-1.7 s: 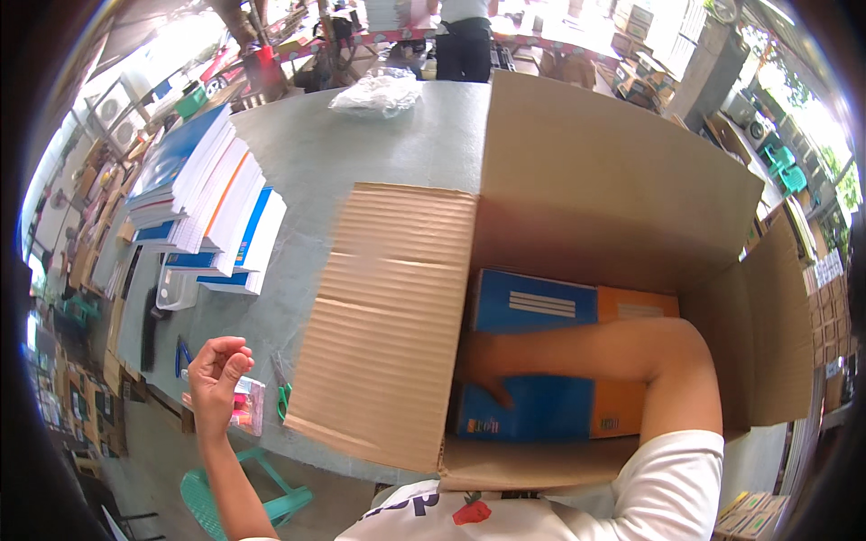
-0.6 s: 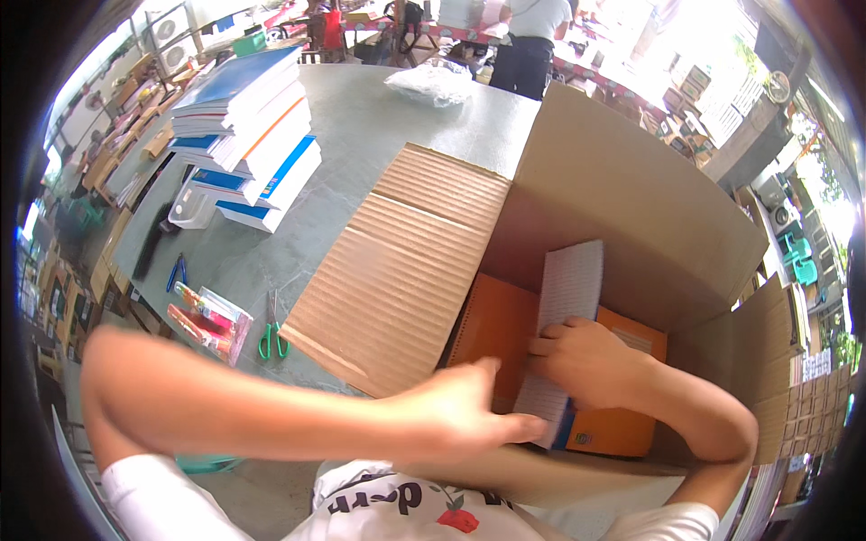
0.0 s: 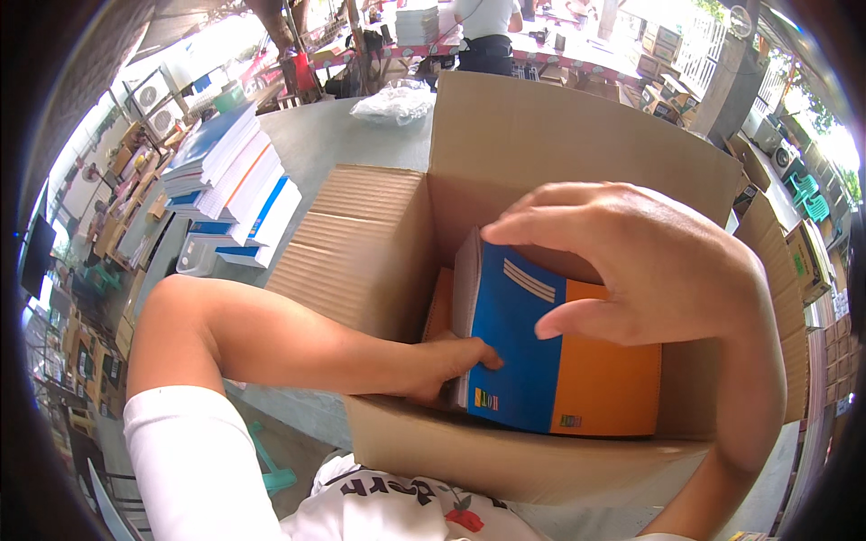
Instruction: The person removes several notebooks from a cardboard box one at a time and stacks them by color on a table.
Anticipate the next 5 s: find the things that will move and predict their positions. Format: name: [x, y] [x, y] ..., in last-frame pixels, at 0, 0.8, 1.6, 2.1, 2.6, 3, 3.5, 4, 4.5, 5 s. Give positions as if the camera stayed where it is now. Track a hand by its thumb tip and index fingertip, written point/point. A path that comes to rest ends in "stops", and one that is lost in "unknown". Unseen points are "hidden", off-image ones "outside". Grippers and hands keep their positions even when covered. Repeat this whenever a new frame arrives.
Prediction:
bundle of blue notebooks: [511, 331] [277, 287] [131, 138] [174, 124] [202, 144] stops
large open cardboard box: [548, 298] [548, 298] [548, 298] [548, 298] [548, 298] [548, 298] [552, 315] [544, 314] stops
left hand: [502, 366]/[493, 359] [135, 307]/[151, 296] [89, 140]/[100, 138] [138, 113]/[150, 112] [171, 137]/[186, 144] [143, 113]/[145, 109] [510, 320]/[507, 314] [549, 327]/[539, 328] [522, 298]/[518, 292] [568, 307]/[558, 318]
right hand: [561, 323]/[511, 235] [272, 416]/[288, 366] [163, 98]/[179, 97] [203, 79]/[211, 83] [217, 92]/[239, 89] [278, 338]/[361, 234] [542, 470]/[597, 441] [577, 396]/[579, 401] [560, 384]/[566, 379] [588, 395]/[588, 379]

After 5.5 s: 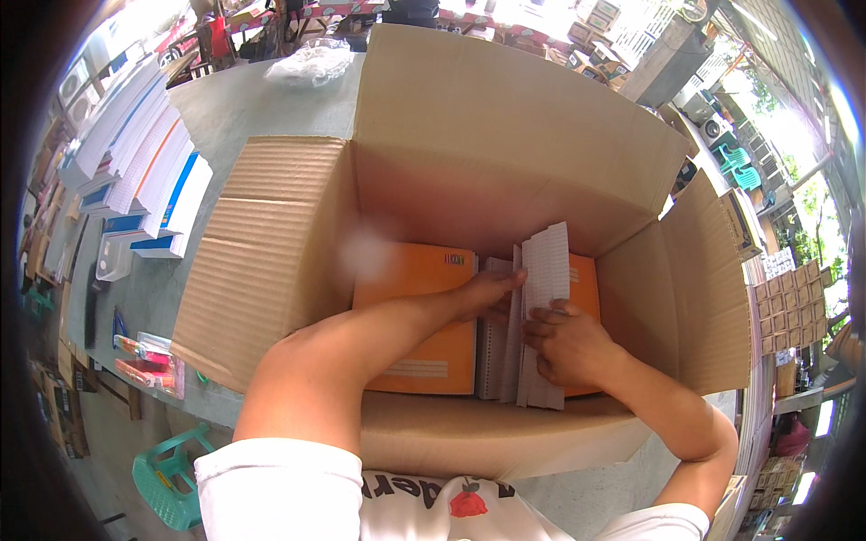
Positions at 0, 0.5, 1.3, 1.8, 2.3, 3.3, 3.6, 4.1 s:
bundle of orange notebooks: [555, 318] [556, 316] [552, 318] [580, 288] [579, 302] [535, 321] [550, 329] [306, 255]
left hand: [521, 269]/[523, 290] [524, 281]/[519, 285] [522, 275]/[534, 304] [545, 260]/[546, 303] [494, 308]/[485, 305] [495, 267]/[517, 296] [537, 340]/[532, 335] [82, 333]/[255, 178]
right hand: [541, 361]/[532, 339] [543, 358]/[531, 337] [591, 357]/[585, 330] [520, 376]/[522, 367] [544, 373]/[549, 367] [654, 353]/[652, 334] [611, 384]/[619, 366] [699, 279]/[623, 258]

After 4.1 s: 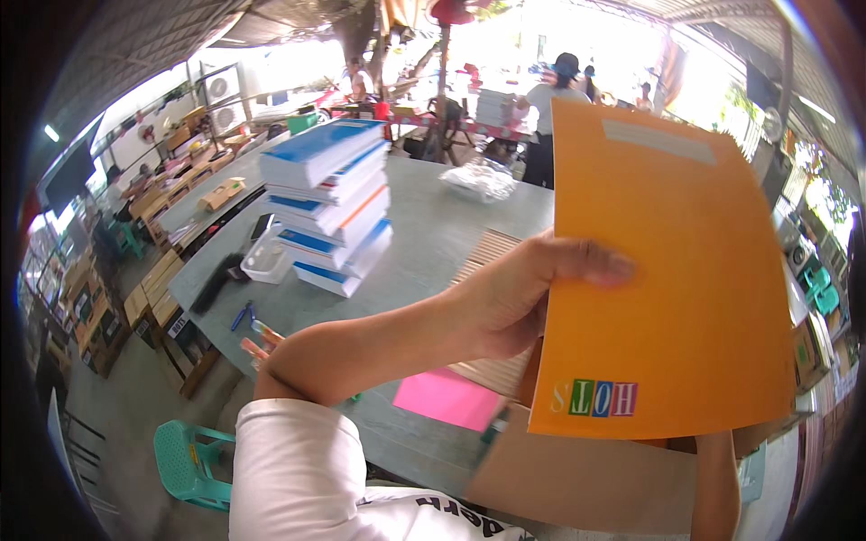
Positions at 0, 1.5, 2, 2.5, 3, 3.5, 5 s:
bundle of orange notebooks: [663, 277] [331, 122] stops
bundle of orange notebooks: [570, 397] [570, 397] [570, 397] [570, 397] [570, 397] [570, 397] [543, 400]
green-handled scissors: hidden [372, 376] [336, 88] [336, 114] stops
large open cardboard box: [609, 453] [609, 453] [609, 453] [609, 453] [619, 375] [625, 357] [651, 377]
left hand: [624, 268]/[640, 260] [333, 113]/[343, 124] [243, 178]/[250, 168] [243, 192]/[248, 177] [472, 194]/[482, 170] [315, 105]/[307, 106] [548, 391]/[524, 389]
right hand: [750, 342]/[712, 347] [370, 394]/[385, 382] [330, 90]/[346, 89] [342, 71]/[379, 64] [642, 498]/[678, 459] [656, 458]/[673, 460] [652, 469]/[664, 483]

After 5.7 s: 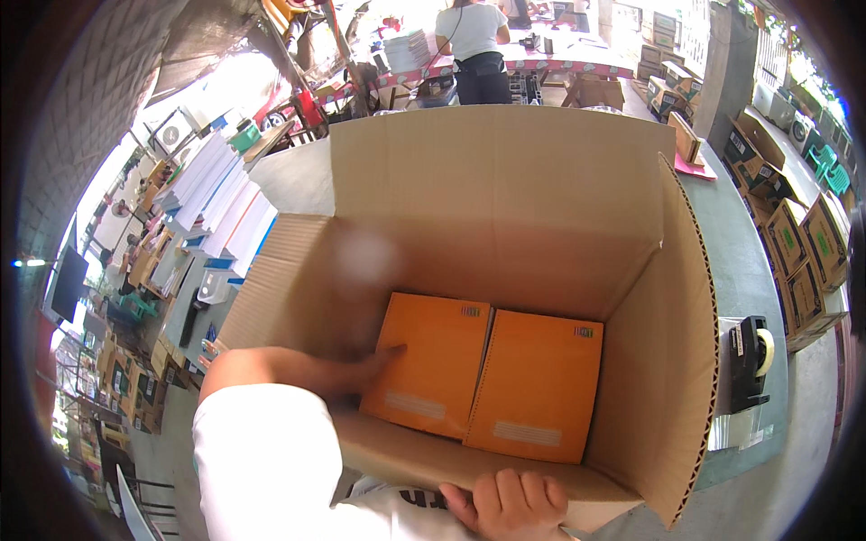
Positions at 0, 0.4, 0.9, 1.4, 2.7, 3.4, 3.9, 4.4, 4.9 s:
bundle of orange notebooks: [428, 362] [432, 364] [434, 351] [141, 304] [254, 329] [227, 324] stops
bundle of orange notebooks: [537, 385] [537, 385] [537, 385] [537, 385] [537, 385] [537, 385] [548, 370] [545, 385] [544, 385]
clear plastic pack with colorful contents: [212, 354] hidden hidden hidden [234, 388] [237, 410] stops
large open cardboard box: [487, 318] [492, 313] [489, 325] [445, 361] [465, 360] [465, 360] [483, 330] [495, 320] [496, 323]
left hand: [408, 353]/[412, 364] [410, 352]/[419, 365] [418, 361]/[422, 355] [124, 338]/[135, 301] [247, 340]/[254, 339] [173, 282]/[187, 264] [532, 362]/[529, 375] [515, 368]/[527, 382] [512, 368]/[530, 378]
right hand: [446, 480]/[485, 498] [448, 481]/[487, 494] [473, 475]/[519, 493] [376, 512]/[402, 508] [290, 425]/[287, 384] outside [472, 492]/[534, 451] [468, 502]/[513, 470] [469, 510]/[517, 484]

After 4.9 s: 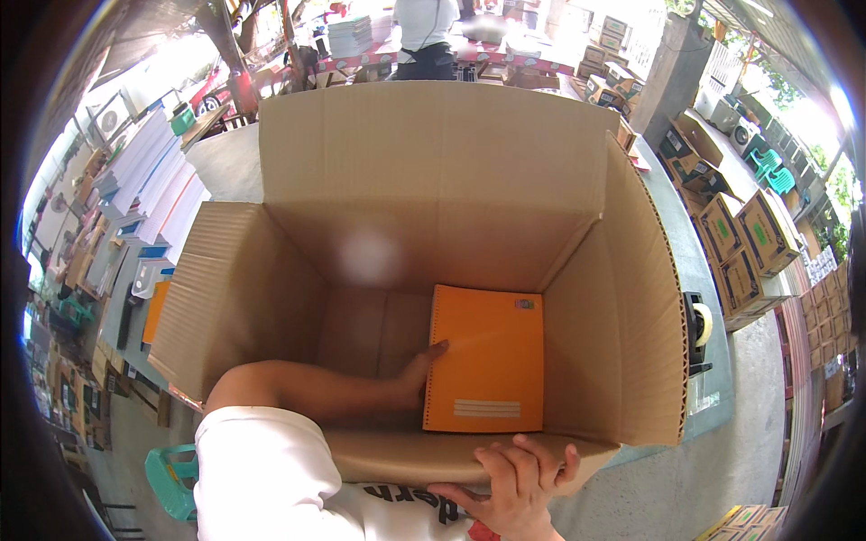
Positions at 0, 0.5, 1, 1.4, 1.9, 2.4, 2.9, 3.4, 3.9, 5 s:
bundle of orange notebooks: [486, 360] [476, 357] [86, 338] [95, 293] [155, 307] stops
blue-handled pliers: [143, 342] [143, 342] [143, 342] [143, 342] [143, 342] [155, 341] [130, 309] [150, 306] stops
clear plastic pack with colorful contents: [182, 407] [182, 407] [182, 407] [182, 407] [212, 393] [233, 394] [233, 394] [234, 395] [219, 380] [219, 380]
pink paper cover: [275, 357] [275, 357] [275, 357] [275, 357] [275, 357] [275, 357] [301, 330] [281, 332] [306, 340] [269, 345]
large open cardboard box: [436, 298] [404, 312] [438, 314] [331, 311] [331, 311] [331, 311] [331, 311] [331, 311] [374, 317] hidden
left hand: [452, 345]/[470, 356] [459, 362]/[466, 358] [66, 357]/[81, 312] [108, 336]/[111, 312] [159, 316]/[170, 314] [153, 339]/[151, 339] [131, 312]/[131, 309] [214, 415]/[215, 378] [271, 315]/[274, 313] [238, 376]/[228, 343]
right hand: [434, 487]/[478, 453] [425, 487]/[479, 454] [441, 471]/[512, 431] [208, 471]/[198, 442] [212, 406]/[210, 396] [247, 371]/[248, 366] [287, 394]/[301, 359] [266, 394]/[270, 379] [391, 473]/[403, 423] unknown

